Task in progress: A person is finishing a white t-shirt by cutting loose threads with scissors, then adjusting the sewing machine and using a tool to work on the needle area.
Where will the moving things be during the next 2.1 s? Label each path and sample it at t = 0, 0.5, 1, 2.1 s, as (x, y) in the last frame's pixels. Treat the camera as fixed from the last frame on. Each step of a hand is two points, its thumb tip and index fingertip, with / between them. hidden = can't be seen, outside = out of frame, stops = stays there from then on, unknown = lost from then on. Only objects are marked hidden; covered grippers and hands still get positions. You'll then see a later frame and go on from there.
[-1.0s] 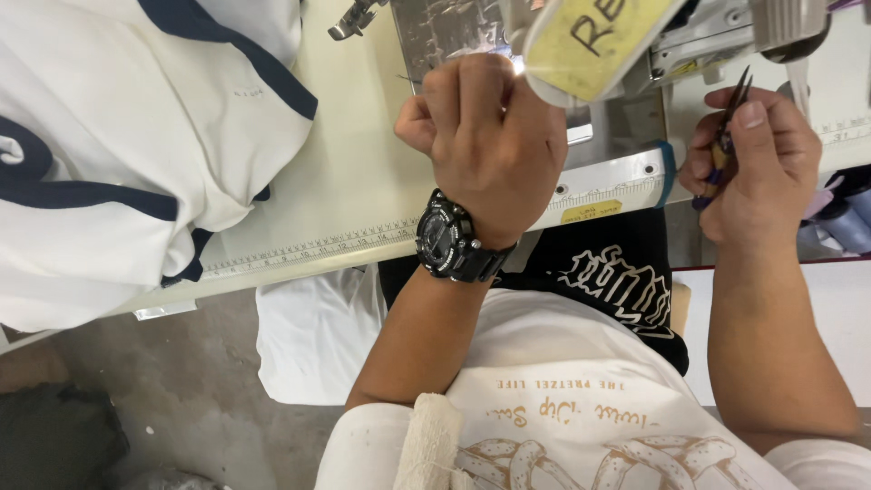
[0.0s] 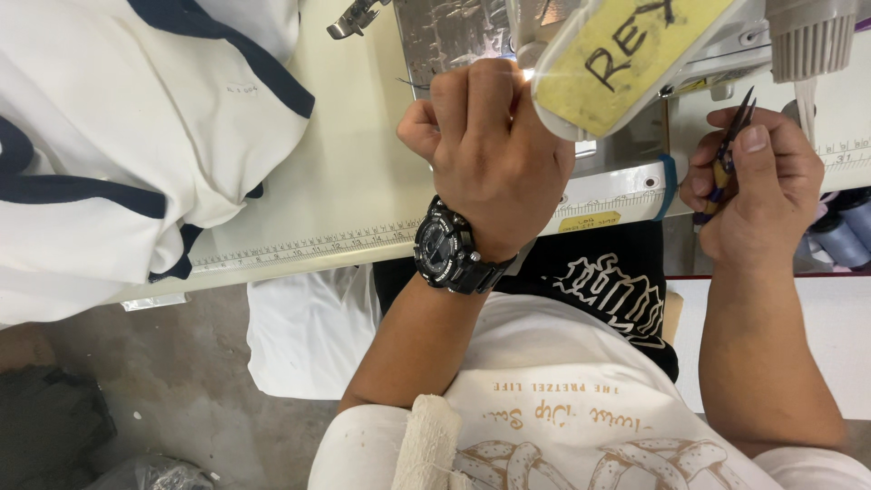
left hand: (503, 123)/(523, 125) (504, 114)/(523, 134) (518, 120)/(525, 128) (522, 111)/(528, 126)

